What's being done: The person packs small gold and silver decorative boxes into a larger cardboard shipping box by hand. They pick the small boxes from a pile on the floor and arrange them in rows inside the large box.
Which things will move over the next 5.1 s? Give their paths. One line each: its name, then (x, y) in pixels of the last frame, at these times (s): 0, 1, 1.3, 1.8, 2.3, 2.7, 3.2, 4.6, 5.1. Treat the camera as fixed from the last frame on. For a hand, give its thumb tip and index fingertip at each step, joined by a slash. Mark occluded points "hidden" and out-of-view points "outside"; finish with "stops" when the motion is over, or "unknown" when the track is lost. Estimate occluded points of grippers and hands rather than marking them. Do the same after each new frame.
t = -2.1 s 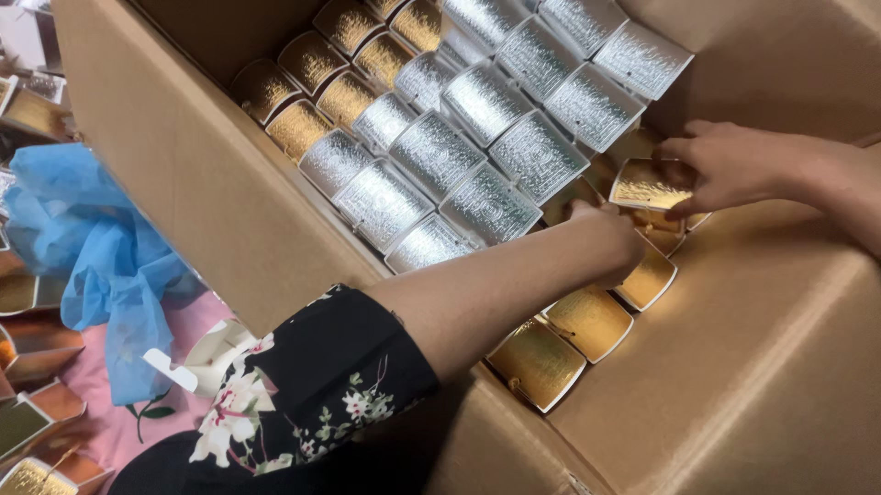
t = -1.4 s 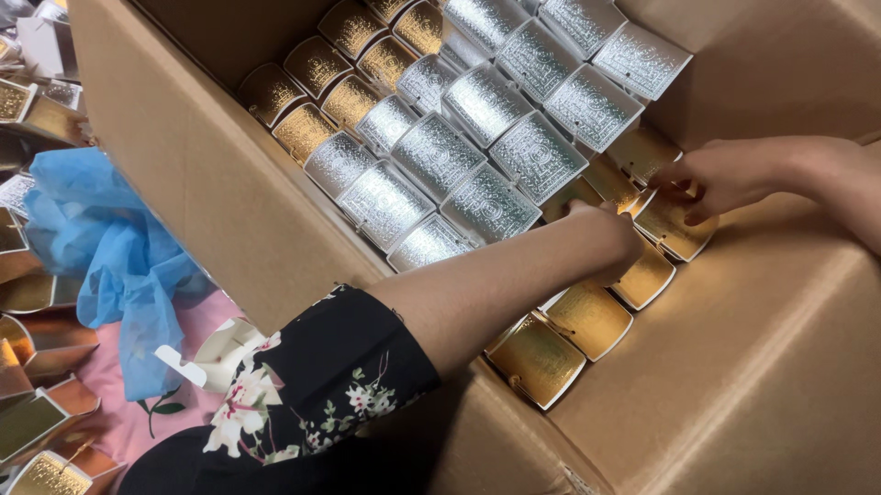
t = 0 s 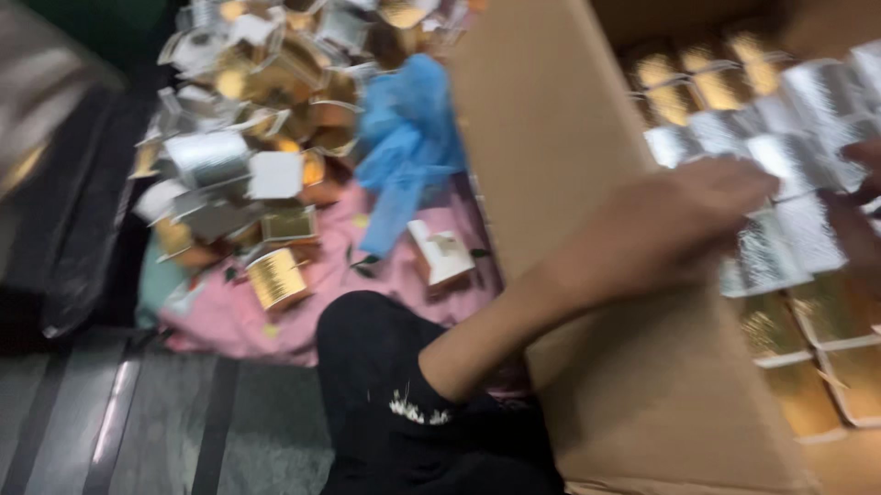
small gold decorative box: hidden (328, 120) (533, 160) (652, 193) (621, 180) (586, 184) (586, 184) outside outside
left hand: (715, 228)/(760, 183) (333, 152)/(324, 156) (459, 164)/(512, 178) (577, 194)/(616, 225) (603, 231)/(607, 183) (556, 185)/(585, 173) (564, 190)/(578, 175) outside outside
right hand: (744, 200)/(761, 170) (471, 203)/(468, 154) (582, 223)/(578, 101) (680, 260)/(704, 213) (640, 259)/(648, 249) (616, 280)/(614, 264) (621, 247)/(618, 238) outside outside

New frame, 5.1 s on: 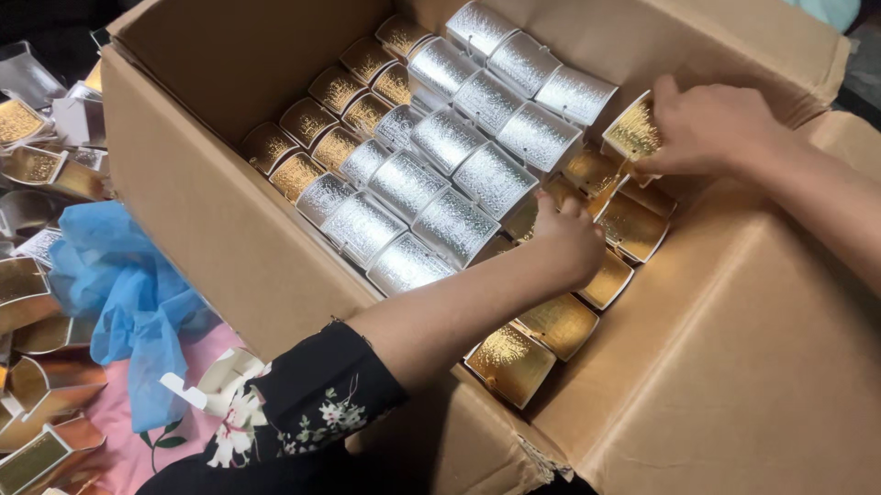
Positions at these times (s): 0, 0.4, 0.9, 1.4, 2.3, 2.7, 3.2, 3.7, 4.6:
small gold decorative box: (639, 135) (607, 148) (613, 150) (596, 162) (583, 193) (581, 191) (587, 195) (584, 191) (589, 205)
left hand: (578, 267)/(587, 231) (568, 286)/(578, 263) (578, 232)/(584, 227) (540, 152)/(545, 143) (542, 181)/(551, 162) (543, 177)/(552, 159) (563, 178)/(558, 155) (557, 172)/(556, 151) (546, 167)/(550, 144)
right hand: (639, 169)/(676, 104) (610, 181)/(635, 117) (607, 189)/(642, 116) (600, 197)/(623, 138) (593, 215)/(587, 203) (588, 164)/(606, 149) (586, 189)/(615, 171) (591, 209)/(606, 185) (610, 229)/(605, 199)

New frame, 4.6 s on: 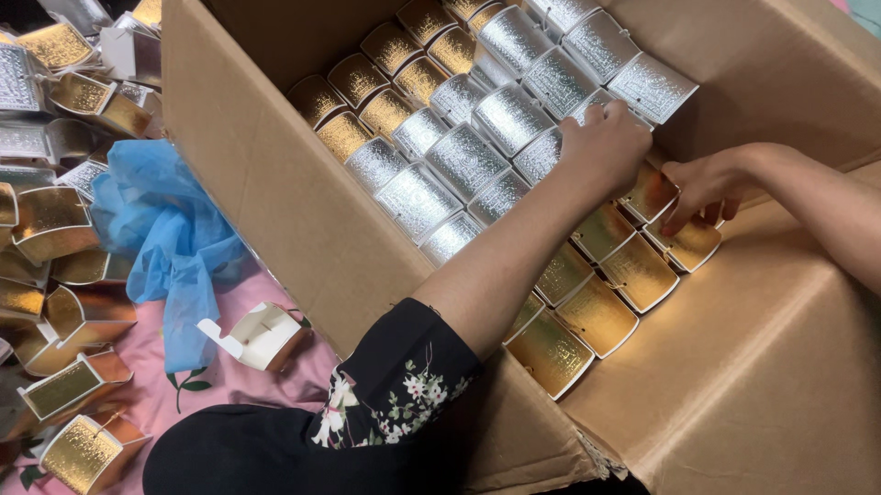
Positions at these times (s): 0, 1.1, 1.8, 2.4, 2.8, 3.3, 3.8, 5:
small gold box with tassel: (69, 386) (69, 386) (60, 398) (134, 331) (245, 298) (316, 312) (279, 299) (288, 321)
left hand: (620, 163)/(627, 139) (203, 301)/(185, 287) (73, 420)/(54, 421) (55, 373)/(69, 340) (132, 351)/(172, 305) (249, 356)/(265, 341) (258, 371)/(270, 353) (252, 348)/(269, 346)
right hand: (668, 237)/(663, 206) (418, 246)/(432, 202) (90, 426)/(29, 410) (79, 356)/(63, 282) (241, 369)/(207, 240) (310, 394)/(270, 237) (311, 364)/(191, 380) (286, 397)/(186, 348)

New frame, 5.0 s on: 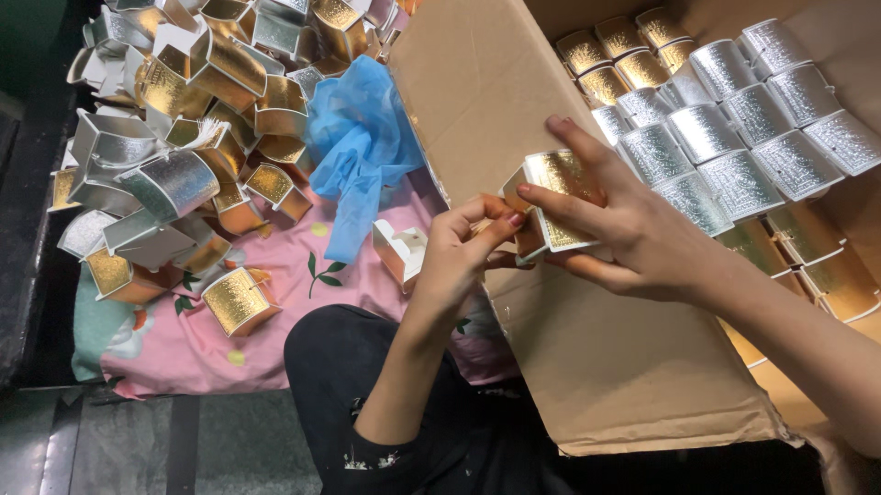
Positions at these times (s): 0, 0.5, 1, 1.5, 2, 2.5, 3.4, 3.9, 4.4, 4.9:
small gold box with tassel: (553, 203) (559, 222) (581, 218) (576, 233) (581, 231) (580, 269) outside outside outside outside
left hand: (513, 218)/(520, 223) (506, 211)/(519, 216) (517, 234)/(515, 211) (473, 206)/(485, 215) (468, 211)/(480, 217) (469, 212)/(484, 222) (805, 211)/(827, 182) outside outside outside
right hand: (556, 260)/(523, 186) (568, 231)/(532, 174) (594, 191)/(551, 168) (579, 217)/(537, 186) (583, 219)/(536, 182) (567, 269)/(531, 225) (762, 254)/(760, 133) outside outside outside

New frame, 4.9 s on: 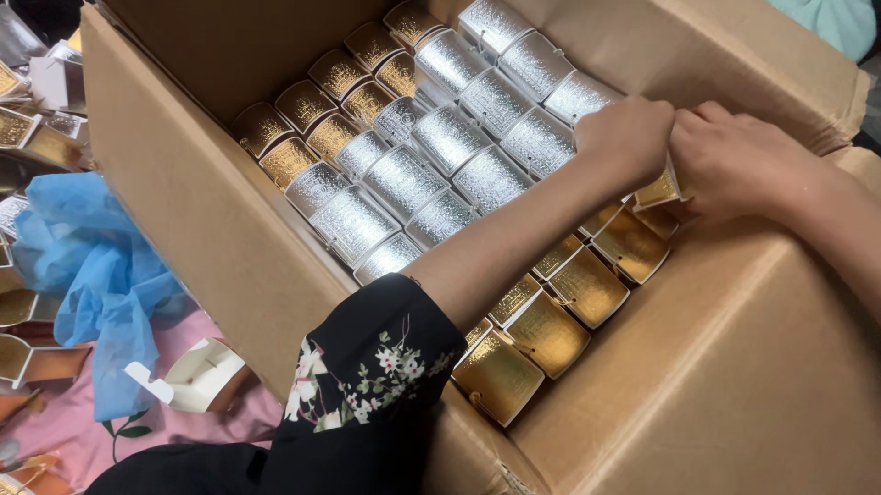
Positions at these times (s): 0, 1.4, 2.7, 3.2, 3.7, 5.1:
small gold box with tassel: (661, 183) (695, 197) (676, 223) (679, 233) (677, 233) (709, 210)
left hand: (646, 144)/(652, 130) (660, 172)/(652, 161) (647, 206)/(652, 197) (632, 312)/(639, 270) (622, 315)/(638, 269) (440, 318)/(436, 287)
right hand: (688, 197)/(677, 143) (670, 160)/(724, 186) (677, 259)/(653, 183) (681, 232)/(661, 196) (690, 219)/(658, 202) (589, 151)/(597, 128)

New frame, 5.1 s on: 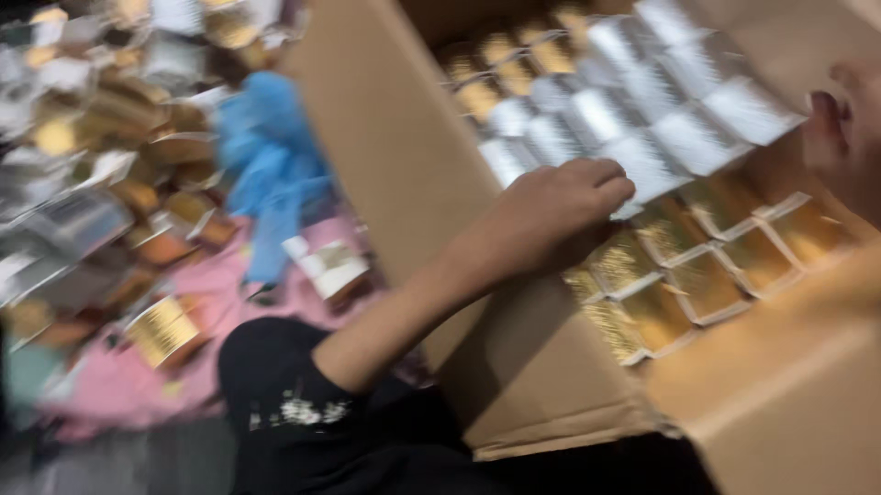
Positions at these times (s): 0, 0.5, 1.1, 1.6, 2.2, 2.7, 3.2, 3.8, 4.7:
small gold box with tassel: (200, 220) (178, 239) (158, 217) (382, 256) (689, 162) outside outside outside (863, 178)
left hand: (606, 239)/(613, 209) (212, 227)/(186, 235) (198, 221)/(144, 228) (360, 291)/(355, 184) (670, 114)/(679, 85) outside outside (855, 152)/(852, 114) (784, 173)/(796, 148)
right hand: (785, 124)/(801, 103) (278, 260)/(274, 248) (337, 264)/(323, 244) (418, 269)/(399, 185) (772, 211)/(762, 178) outside outside outside outside

